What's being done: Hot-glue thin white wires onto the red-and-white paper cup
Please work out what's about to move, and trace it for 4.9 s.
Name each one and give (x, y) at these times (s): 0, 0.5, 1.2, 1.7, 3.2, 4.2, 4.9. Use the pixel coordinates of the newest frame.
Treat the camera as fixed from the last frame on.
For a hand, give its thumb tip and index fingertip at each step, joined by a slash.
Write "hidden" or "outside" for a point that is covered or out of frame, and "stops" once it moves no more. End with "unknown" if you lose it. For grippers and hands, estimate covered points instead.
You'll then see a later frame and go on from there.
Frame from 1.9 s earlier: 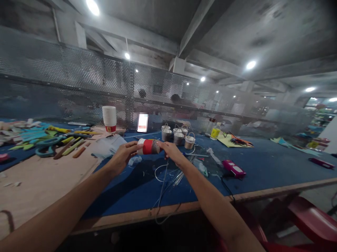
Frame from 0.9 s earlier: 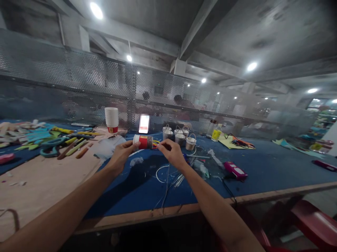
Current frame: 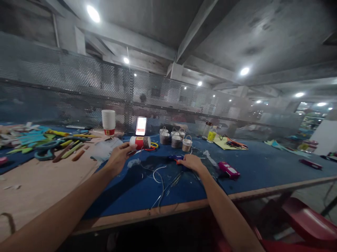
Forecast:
blue hot glue gun: (178, 158) (176, 141) (166, 144) (164, 148) (163, 149) (162, 151) (161, 152)
right hand: (178, 161)/(183, 162) (177, 145)/(178, 153) (162, 151)/(162, 153) (159, 153)/(160, 152) (159, 155)/(161, 150) (158, 156)/(160, 151) (158, 157)/(161, 154)

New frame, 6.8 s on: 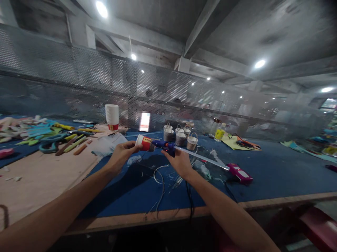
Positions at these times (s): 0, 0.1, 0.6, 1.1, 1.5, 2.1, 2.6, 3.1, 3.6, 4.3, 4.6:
red-and-white paper cup: (145, 143) (145, 143) (141, 141) (140, 141) (142, 139) (145, 142) (148, 148) stops
blue hot glue gun: (166, 146) (167, 146) (175, 140) (180, 153) (182, 155) (185, 158) stops
left hand: (144, 145)/(145, 145) (144, 145)/(145, 145) (140, 142)/(140, 142) (140, 141)/(139, 142) (141, 141)/(141, 141) (144, 143)/(144, 144) (149, 148)/(150, 148) (150, 150)/(149, 152) stops
right hand: (163, 151)/(167, 147) (162, 151)/(166, 149) (173, 142)/(173, 147) (182, 154)/(187, 161) (165, 150)/(164, 150) (149, 152)/(148, 157) (156, 146)/(155, 146) (158, 144)/(158, 146) stops

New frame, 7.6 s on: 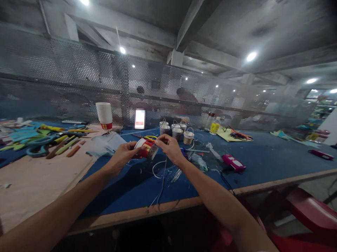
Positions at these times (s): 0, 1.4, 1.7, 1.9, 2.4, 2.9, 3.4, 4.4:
red-and-white paper cup: (146, 148) (148, 149) (144, 145) (139, 140) stops
blue hot glue gun: (183, 151) (183, 151) (183, 151) (183, 151) (183, 151) (182, 145) (169, 125) (167, 142)
left hand: (148, 148)/(147, 147) (149, 149)/(150, 147) (145, 145)/(145, 143) (142, 142)/(141, 141) (140, 140)/(139, 138) (141, 141)/(141, 138) stops
right hand: (155, 141)/(155, 143) (155, 142)/(157, 143) (155, 141)/(155, 142) (143, 155)/(145, 158) (177, 143)/(180, 146) (180, 149)/(185, 153) (166, 137)/(168, 139) (159, 149)/(159, 149)

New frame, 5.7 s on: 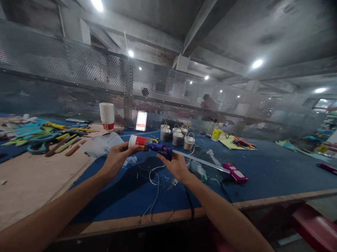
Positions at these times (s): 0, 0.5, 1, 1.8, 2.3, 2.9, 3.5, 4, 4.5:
red-and-white paper cup: (140, 143) (139, 143) (139, 143) (138, 143) (138, 145) (137, 150) (136, 147) (139, 149) (140, 152)
blue hot glue gun: (163, 150) (162, 151) (161, 152) (161, 151) (171, 145) (181, 158) (184, 163) stops
left hand: (141, 145)/(142, 144) (141, 145)/(141, 144) (141, 145)/(142, 144) (141, 144)/(141, 143) (139, 145)/(140, 144) (139, 151)/(138, 149) (137, 148)/(138, 146) (140, 150)/(142, 148) (143, 153)/(143, 152)
right hand: (157, 155)/(158, 151) (157, 156)/(159, 150) (156, 157)/(158, 153) (155, 157)/(159, 156) (169, 146)/(171, 154) (182, 155)/(188, 164) (139, 164)/(139, 163) (146, 150)/(146, 154) (144, 150)/(148, 151)

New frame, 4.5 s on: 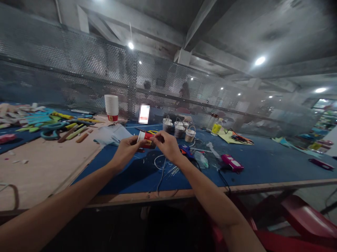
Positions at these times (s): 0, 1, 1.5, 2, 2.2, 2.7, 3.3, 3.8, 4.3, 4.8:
right hand: (150, 137)/(153, 139) (154, 135)/(157, 138) (154, 135)/(158, 138) (154, 135)/(158, 138) (155, 135)/(159, 139) (155, 135)/(159, 139) stops

